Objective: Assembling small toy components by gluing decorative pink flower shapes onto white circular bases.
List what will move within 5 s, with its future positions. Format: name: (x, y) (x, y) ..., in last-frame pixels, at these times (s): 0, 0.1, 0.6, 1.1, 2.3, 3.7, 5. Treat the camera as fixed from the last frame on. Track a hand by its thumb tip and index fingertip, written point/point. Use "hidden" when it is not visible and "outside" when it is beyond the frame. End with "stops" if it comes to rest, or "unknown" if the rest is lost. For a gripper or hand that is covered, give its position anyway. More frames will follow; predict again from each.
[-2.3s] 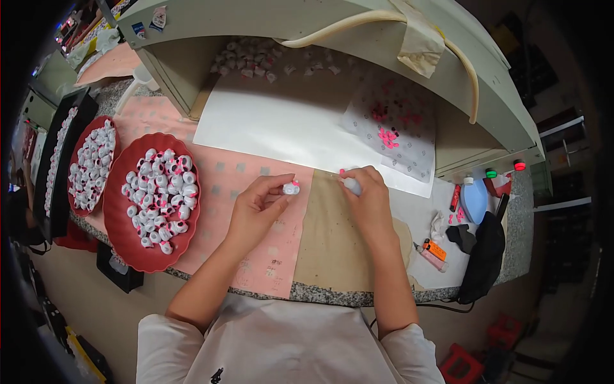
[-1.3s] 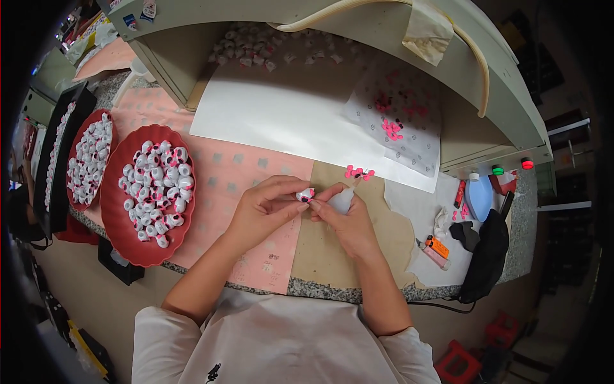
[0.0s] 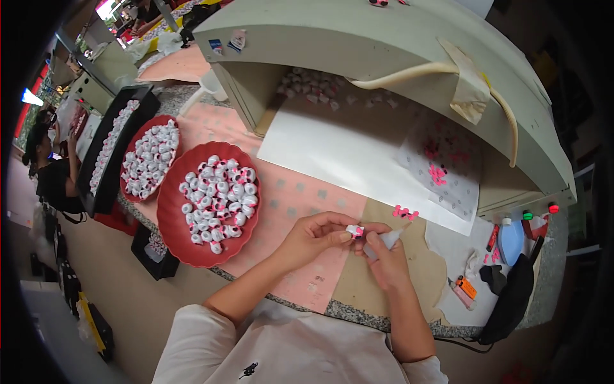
translucent glue bottle: (382, 243) (390, 246) (421, 251) (424, 180) (458, 169) (428, 254) (413, 253)
white toy cat head: (354, 231) (320, 225) hidden hidden hidden hidden hidden
white toy cat head: hidden hidden hidden hidden hidden (393, 238) (370, 231)
pink toy sunglasses: (358, 233) (324, 228) hidden hidden hidden hidden hidden
plastic bag of pink parts: (441, 161) (441, 161) (441, 161) (441, 161) (460, 172) (453, 172) (453, 172)
bunch of white toy heads: (312, 86) (312, 86) (312, 86) (302, 91) (397, 138) (346, 191) (346, 191)
left hand: (345, 241)/(355, 227) (313, 235)/(319, 217) (251, 195)/(254, 169) (342, 120)/(327, 98) (443, 118)/(435, 115) (390, 245)/(396, 228) (369, 240)/(371, 223)
right hand: (368, 234)/(364, 226) (381, 231)/(369, 227) (412, 239)/(402, 234) (414, 177)/(424, 165) (449, 157)/(463, 147) (419, 259)/(426, 248) (413, 253)/(416, 249)

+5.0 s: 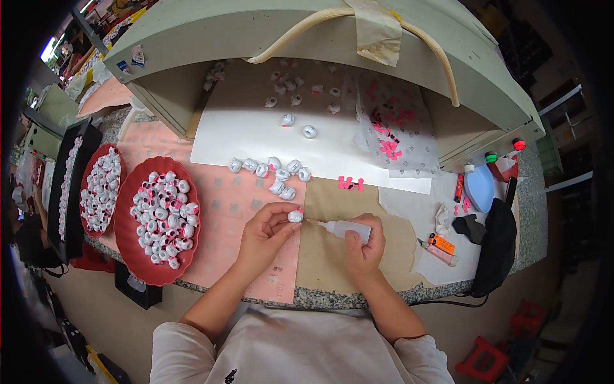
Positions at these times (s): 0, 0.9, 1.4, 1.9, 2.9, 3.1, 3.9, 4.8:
translucent glue bottle: (349, 230) (348, 231) (355, 228) (356, 227) (349, 236) (328, 282) (294, 256) (335, 219)
white toy cat head: (296, 216) (298, 217) (303, 214) (303, 215) (252, 258) (220, 304) (249, 244) (301, 219)
pink toy sunglasses: hidden hidden hidden hidden hidden hidden (268, 246) (304, 224)
left hand: (296, 227)/(295, 207) (300, 227)/(298, 208) (303, 225)/(300, 208) (303, 225)/(299, 210) (250, 273)/(252, 252) (222, 317)/(221, 294) (247, 256)/(249, 234) (297, 229)/(303, 210)
right hand: (348, 231)/(353, 225) (346, 229)/(351, 226) (352, 227)/(357, 222) (355, 225)/(359, 223) (335, 233)/(342, 225) (307, 279)/(320, 265) (274, 253)/(276, 247) (312, 228)/(316, 224)

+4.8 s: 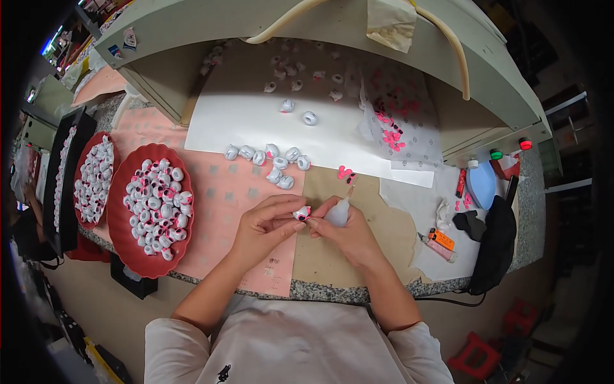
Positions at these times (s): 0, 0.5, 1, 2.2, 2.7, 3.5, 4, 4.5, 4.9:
translucent glue bottle: (338, 213) (340, 217) (344, 216) (326, 232) (339, 217) (340, 217) (335, 221) stops
white toy cat head: (247, 152) (247, 152) (247, 152) (247, 152) (283, 210) stops
pink toy sunglasses: (303, 218) (313, 218) (316, 217) hidden hidden hidden hidden hidden hidden
left hand: (297, 223)/(303, 202) (304, 219)/(308, 205) (304, 219)/(310, 206) (209, 177)/(212, 154) (271, 227)/(273, 199) (274, 215)/(275, 191) (280, 217)/(278, 197) stops
right hand: (312, 222)/(316, 217) (313, 223)/(316, 208) (316, 224)/(321, 210) (311, 239)/(317, 226) (339, 214)/(341, 211) (339, 217)/(343, 213) (332, 222)/(337, 215) (327, 221)/(332, 215) (326, 222)/(332, 214)

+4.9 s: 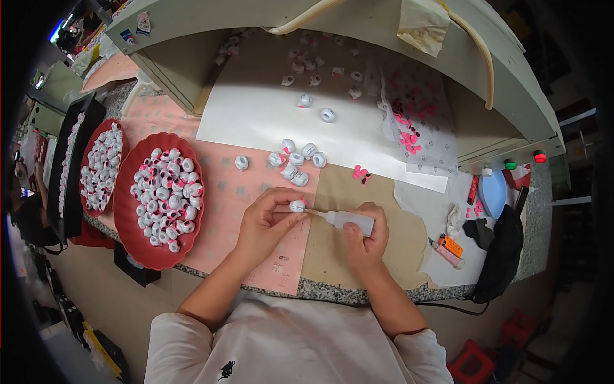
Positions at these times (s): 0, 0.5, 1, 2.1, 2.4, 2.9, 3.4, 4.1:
translucent glue bottle: (351, 223) (350, 222) (353, 220) (357, 219) (391, 190) (366, 197) (318, 222) (334, 215)
white toy cat head: (297, 205) (297, 206) (297, 204) (298, 201) (296, 201) (301, 202) (305, 209) (310, 209)
pink toy sunglasses: (366, 179) (366, 179) (366, 179) (366, 179) (366, 179) (358, 180) (307, 214) (312, 215)
left hand: (300, 216)/(300, 196) (300, 217)/(301, 197) (299, 216)/(298, 194) (300, 213)/(298, 194) (296, 214)/(295, 194) (280, 218)/(280, 195) (276, 229)/(279, 209) (292, 225)/(298, 207)
right hand: (346, 224)/(353, 216) (346, 223)/(352, 217) (349, 221)/(356, 217) (352, 219)/(360, 216) (379, 191)/(391, 189) (349, 192)/(355, 190) (295, 228)/(295, 221) (309, 224)/(316, 215)

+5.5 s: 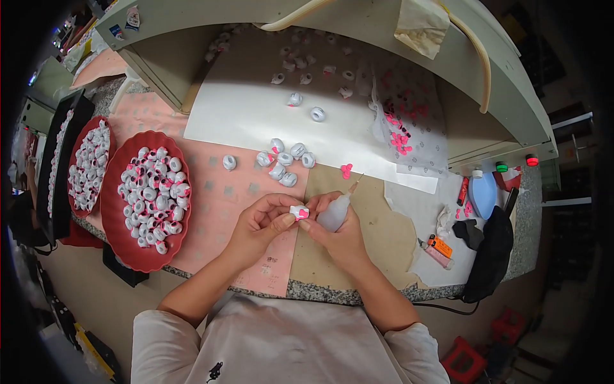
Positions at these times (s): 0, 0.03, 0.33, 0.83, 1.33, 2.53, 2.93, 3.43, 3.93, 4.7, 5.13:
translucent glue bottle: (334, 213) (334, 213) (367, 214) (477, 221) (311, 255) (343, 229) (349, 225) (320, 303) (336, 369) (355, 234) (350, 236)
white toy cat head: (299, 212) (299, 212) (313, 198) (326, 203) (280, 226) (304, 217) (312, 214) hidden hidden hidden hidden
white toy cat head: (229, 162) (229, 162) (229, 162) (229, 162) (229, 162) (229, 162) (229, 162) (229, 162) (252, 180) (287, 209) (290, 205)
pink toy sunglasses: (301, 217) (301, 217) (319, 202) (328, 207) hidden (309, 223) (318, 220) hidden hidden hidden hidden
crumpled white tissue: (444, 222) (444, 222) (444, 222) (453, 211) (294, 218) (319, 261) (319, 261) (296, 282) (339, 262) (404, 227) (404, 227)
left hand: (291, 217)/(296, 204) (290, 216)/(296, 205) (303, 202)/(311, 185) (321, 209)/(324, 186) (273, 230)/(279, 212) (296, 228)/(298, 207) (304, 222)/(306, 203) (150, 203)/(134, 163) (160, 254)/(146, 222) (281, 223)/(285, 202) (292, 217)/(292, 197)
right hand: (304, 225)/(319, 208) (304, 225)/(319, 208) (338, 217)/(345, 204) (472, 220)/(479, 215) (305, 250)/(302, 232) (312, 231)/(309, 208) (322, 225)/(318, 206) (294, 300)/(289, 273) (308, 361)/(325, 335) (350, 239)/(360, 226) (344, 238)/(352, 226)

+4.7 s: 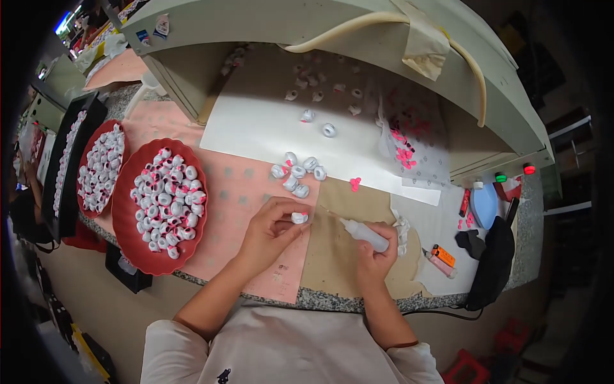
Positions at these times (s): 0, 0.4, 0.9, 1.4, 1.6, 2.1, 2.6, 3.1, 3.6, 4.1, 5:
translucent glue bottle: (366, 235) (362, 237) (361, 236) (363, 236) (364, 235) (367, 236) (370, 236) (378, 196) (352, 232) (357, 190) (320, 238)
white toy cat head: (299, 218) (302, 215) (303, 216) (303, 214) (304, 214) (304, 214) (304, 213) (303, 208) (316, 227) (306, 208) (305, 216)
pink toy sunglasses: hidden hidden hidden hidden hidden hidden (363, 180) (363, 180) (346, 208) (340, 182) (307, 226)
left hand: (302, 225)/(306, 207) (311, 221)/(311, 204) (316, 223)/(320, 203) (318, 222)/(323, 201) (319, 222)/(324, 201) (318, 222)/(322, 202) (319, 221)/(324, 202) (304, 221)/(306, 197) (273, 266)/(279, 238) (297, 223)/(297, 199) (278, 237)/(281, 214)
right hand: (363, 238)/(370, 229) (357, 238)/(363, 229) (355, 237)/(363, 227) (358, 238)/(365, 229) (358, 236)/(366, 227) (361, 237)/(369, 228) (364, 236)/(371, 229) (368, 194)/(377, 186) (337, 230)/(345, 222) (347, 188)/(350, 182) (303, 236)/(305, 231)

